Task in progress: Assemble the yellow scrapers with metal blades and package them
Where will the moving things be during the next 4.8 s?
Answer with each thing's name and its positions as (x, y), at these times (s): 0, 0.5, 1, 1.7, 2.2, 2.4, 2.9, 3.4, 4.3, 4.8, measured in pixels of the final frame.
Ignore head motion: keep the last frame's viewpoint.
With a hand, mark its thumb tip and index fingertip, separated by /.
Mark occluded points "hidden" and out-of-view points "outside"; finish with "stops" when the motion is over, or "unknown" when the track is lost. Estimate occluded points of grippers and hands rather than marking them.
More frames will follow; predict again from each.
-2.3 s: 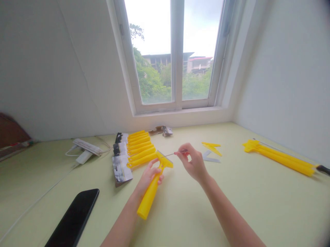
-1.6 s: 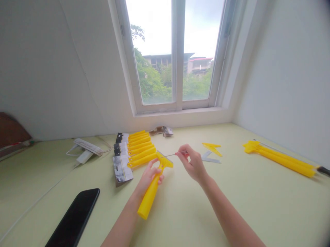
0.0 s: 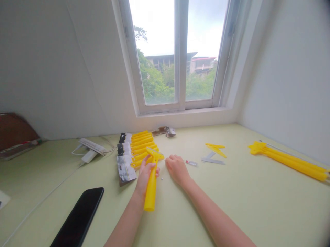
small screwdriver: (188, 162) (188, 162) (188, 162) (188, 162) (188, 162) (190, 158) (187, 155) (188, 155) stops
left hand: (156, 163)/(151, 153) (158, 164)/(154, 155) (161, 166)/(157, 155) (162, 167)/(159, 155) (159, 165)/(156, 154) stops
right hand: (168, 162)/(168, 167) (175, 164)/(171, 164) (179, 164)/(174, 165) (173, 159)/(171, 161) (187, 161)/(185, 160) (192, 159)/(190, 161) (186, 155)/(183, 156) stops

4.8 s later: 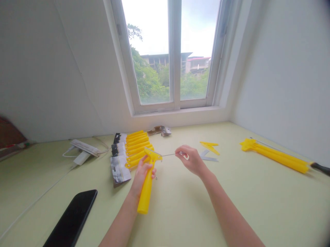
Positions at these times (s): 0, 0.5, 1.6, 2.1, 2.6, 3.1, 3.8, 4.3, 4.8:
left hand: (153, 164)/(149, 154) (153, 164)/(149, 154) (155, 167)/(155, 157) (155, 167)/(153, 161) (157, 169)/(155, 159) stops
right hand: (178, 154)/(176, 156) (179, 154)/(176, 156) (179, 155)/(178, 156) (177, 154)/(177, 156) (173, 152)/(176, 156) (177, 153)/(176, 153) (182, 153)/(179, 154) (182, 152)/(187, 161) (180, 154)/(185, 161)

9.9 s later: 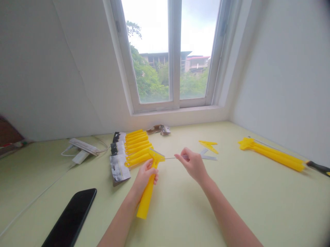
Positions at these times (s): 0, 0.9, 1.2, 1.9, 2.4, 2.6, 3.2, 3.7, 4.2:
yellow scraper with blade: (149, 184) (148, 183) (147, 182) (149, 184) (148, 181) (150, 181) (151, 177) (141, 169) (133, 162)
small screwdriver: (176, 158) (175, 156) (173, 157) (175, 158) (179, 157) (172, 150) hidden hidden (174, 148)
black and white packaging card: (166, 130) (166, 130) (166, 130) (166, 130) (166, 130) (166, 130) (161, 128) (167, 145) (170, 168)
left hand: (158, 170)/(157, 161) (157, 167)/(153, 157) (156, 167)/(153, 156) (158, 168)/(155, 158) (152, 164)/(151, 158) (155, 165)/(154, 158) (154, 163)/(153, 157) (135, 155)/(138, 149) (125, 154)/(129, 147)
right hand: (177, 155)/(183, 160) (177, 154)/(181, 157) (176, 157)/(181, 161) (177, 155)/(180, 160) (183, 159)/(182, 157) (174, 151)/(175, 150) (164, 134)/(165, 129) (178, 150)/(175, 147) (184, 164)/(180, 163)

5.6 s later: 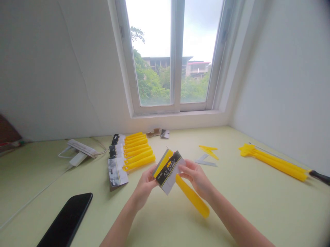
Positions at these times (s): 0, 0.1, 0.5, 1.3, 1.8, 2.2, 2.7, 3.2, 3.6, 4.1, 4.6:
yellow scraper with blade: (184, 187) (186, 187) (189, 196) (173, 170) (155, 162) (132, 165) (136, 171) (136, 164) (135, 160) (134, 159) (135, 162)
black and white packaging card: (169, 172) (171, 173) (168, 190) (155, 174) (135, 168) (115, 175) (116, 173) (115, 168) (115, 163) (115, 162) (117, 169)
left hand: (166, 179)/(167, 167) (163, 177)/(166, 169) (171, 181)/(172, 171) (151, 164)/(149, 160) (131, 162)/(135, 159) (103, 174)/(107, 168) (112, 174)/(112, 169) (113, 167)/(113, 164) (113, 162)/(112, 160) (112, 161)/(112, 159) (115, 163)/(115, 161)
right hand: (179, 167)/(175, 164) (180, 166)/(176, 163) (174, 177)/(171, 172) (180, 173)/(172, 170) (182, 169)/(174, 161) (183, 170)/(177, 164) (185, 171)/(178, 167) (185, 170)/(181, 168) (185, 172)/(181, 171) (185, 171)/(181, 171) (189, 166)/(184, 165)

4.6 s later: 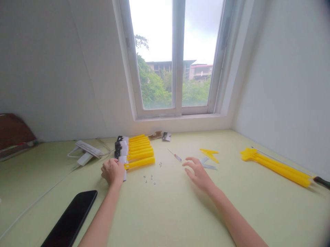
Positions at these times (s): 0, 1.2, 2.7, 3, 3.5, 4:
yellow scraper handle: (274, 167) (263, 162) (163, 199) (163, 201) stops
metal blade strip: (209, 167) (209, 167) (198, 160) (187, 166) stops
left hand: (118, 163)/(118, 162) (170, 185)/(177, 186) (164, 172)/(165, 175) (168, 175)/(168, 178) (170, 178)/(170, 179) (171, 178)/(171, 181)
right hand: (188, 169)/(183, 167) (257, 161)/(256, 158) (198, 161)/(200, 162) (185, 162)/(183, 163) (182, 162)/(182, 167) (182, 163)/(181, 164)

